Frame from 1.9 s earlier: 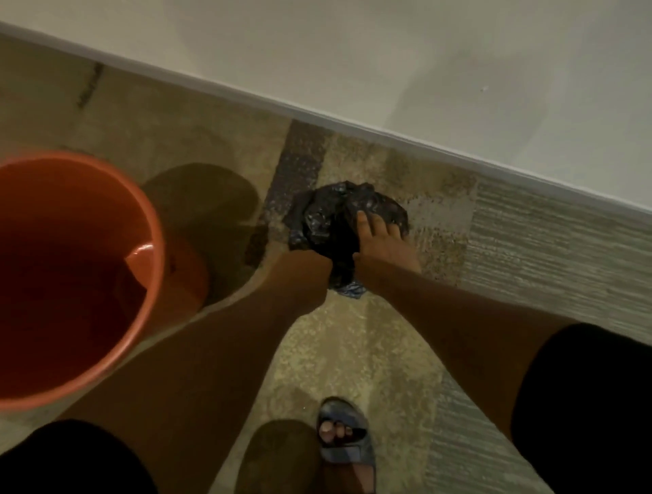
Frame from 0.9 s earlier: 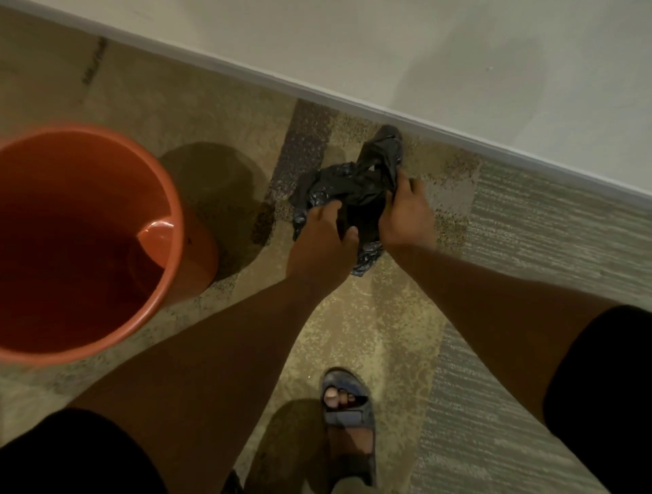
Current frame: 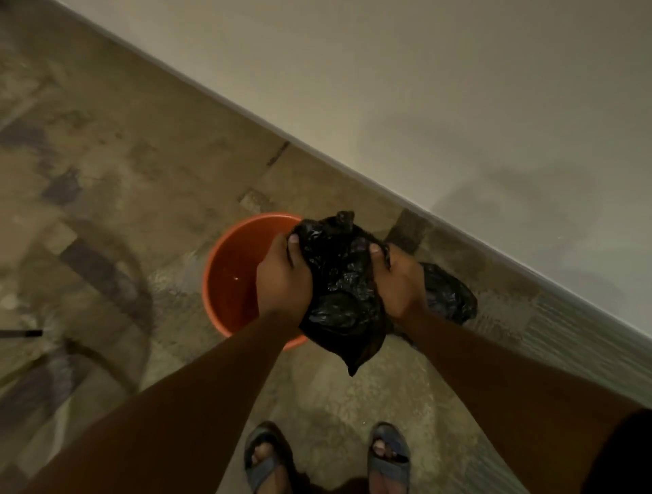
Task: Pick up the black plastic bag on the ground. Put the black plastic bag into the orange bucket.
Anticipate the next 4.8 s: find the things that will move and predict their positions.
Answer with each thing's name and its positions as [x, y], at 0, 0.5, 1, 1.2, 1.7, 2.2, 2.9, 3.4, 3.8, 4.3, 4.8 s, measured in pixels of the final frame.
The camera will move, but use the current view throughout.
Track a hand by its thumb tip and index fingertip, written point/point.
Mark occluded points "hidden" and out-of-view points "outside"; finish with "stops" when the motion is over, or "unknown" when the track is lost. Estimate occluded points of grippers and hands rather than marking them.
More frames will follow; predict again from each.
black plastic bag: [339, 285] [291, 290] [165, 277] [190, 278] [281, 216] [254, 272] [257, 289] [258, 286] [247, 263] [247, 246] [251, 243]
left hand: [292, 232]/[302, 241] [301, 298]/[286, 268] [231, 293]/[235, 306] [214, 265]/[227, 274] [311, 254]/[317, 253] [162, 317]/[163, 321] [230, 290]/[232, 297] [231, 277]/[236, 297] [276, 281]/[284, 294] [241, 247]/[226, 231] [243, 247]/[232, 232]
right hand: [374, 244]/[376, 267] [330, 254]/[323, 263] [258, 245]/[241, 261] [306, 244]/[293, 253] [394, 184]/[388, 177] [346, 240]/[342, 252] [322, 248]/[312, 250] [327, 227]/[318, 234] [297, 221]/[301, 214] [298, 217]/[294, 212] [306, 206]/[316, 222]

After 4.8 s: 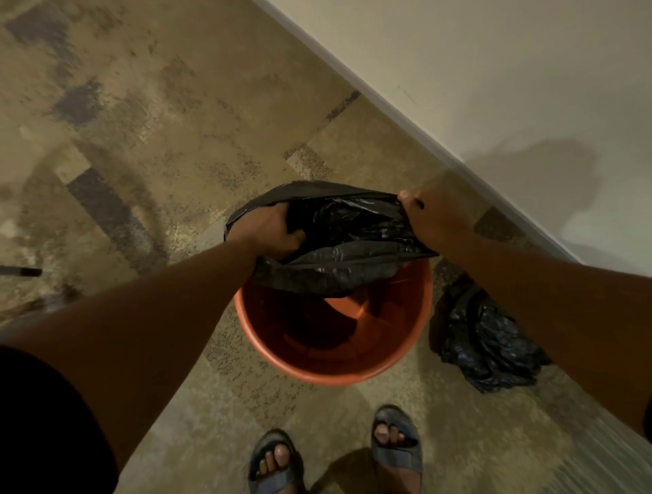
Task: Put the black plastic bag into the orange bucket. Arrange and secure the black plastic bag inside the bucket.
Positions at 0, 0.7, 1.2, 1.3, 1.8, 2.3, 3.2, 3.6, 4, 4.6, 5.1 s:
black plastic bag: [331, 236] [332, 242] [336, 241] [338, 237] [331, 255] [322, 283] [332, 269] [332, 282] [321, 296] [319, 288] [340, 270]
left hand: [303, 229]/[289, 204] [284, 245]/[259, 209] [315, 220]/[313, 177] [314, 212]/[313, 171] [264, 287]/[247, 226] [296, 378]/[296, 390] [274, 285]/[261, 300] [255, 334]/[266, 325] [241, 340]/[243, 343] [263, 223]/[254, 225] [344, 198]/[337, 181]
right hand: [404, 189]/[415, 216] [423, 224]/[427, 250] [423, 218]/[421, 240] [425, 216]/[424, 235] [425, 251]/[431, 263] [441, 283]/[433, 279] [456, 294]/[440, 300] [465, 324]/[462, 336] [446, 278]/[464, 261] [370, 239]/[376, 236] [414, 210]/[412, 207]

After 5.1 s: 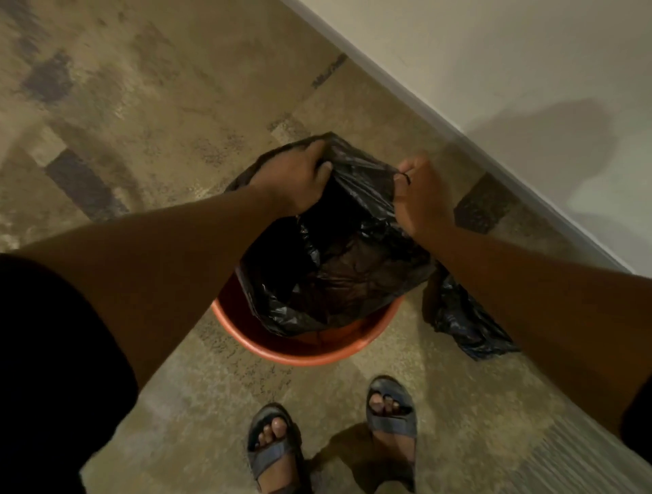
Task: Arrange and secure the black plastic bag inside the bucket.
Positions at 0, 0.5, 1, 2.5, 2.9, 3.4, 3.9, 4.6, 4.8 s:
black plastic bag: [328, 239] [322, 226] [309, 251] [317, 259] [311, 259] [322, 253] [312, 256] [310, 263] [311, 261]
left hand: [328, 162]/[321, 146] [235, 197]/[236, 216] [230, 310]/[208, 296] [308, 399]/[301, 407] [295, 279]/[305, 288] [275, 251]/[270, 244] [315, 310]/[324, 302] [224, 245]/[212, 227] [218, 255]/[210, 250]
right hand: [403, 173]/[401, 170] [421, 232]/[414, 259] [400, 297]/[397, 276] [403, 297]/[397, 289] [321, 268]/[309, 273] [346, 252]/[348, 251] [312, 333]/[316, 308] [387, 253]/[400, 232] [394, 254]/[410, 243]

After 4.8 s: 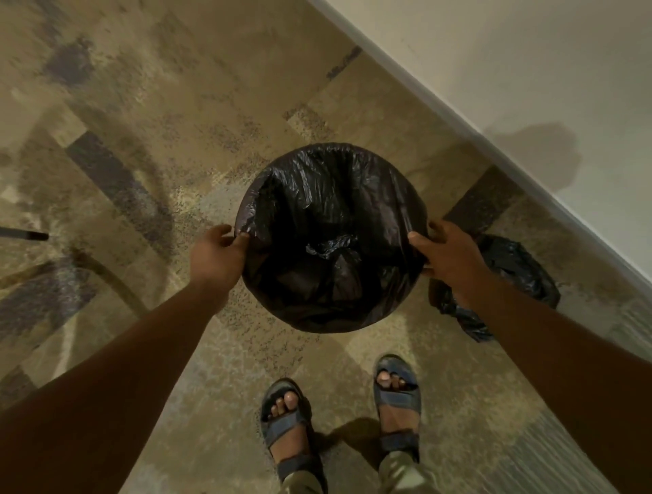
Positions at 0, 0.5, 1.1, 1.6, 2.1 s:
black plastic bag: [331, 238] [336, 240] [387, 140] [418, 70] [418, 66]
orange bucket: [331, 240] [335, 242] [383, 146] [414, 84] [413, 83]
left hand: [245, 230]/[235, 226] [249, 236]/[256, 235] [297, 124]/[302, 132] [339, 50]/[337, 56] [343, 42]/[339, 53]
right hand: [409, 232]/[423, 224] [415, 251]/[417, 264] [470, 159]/[465, 173] [491, 87]/[493, 87] [480, 83]/[481, 82]

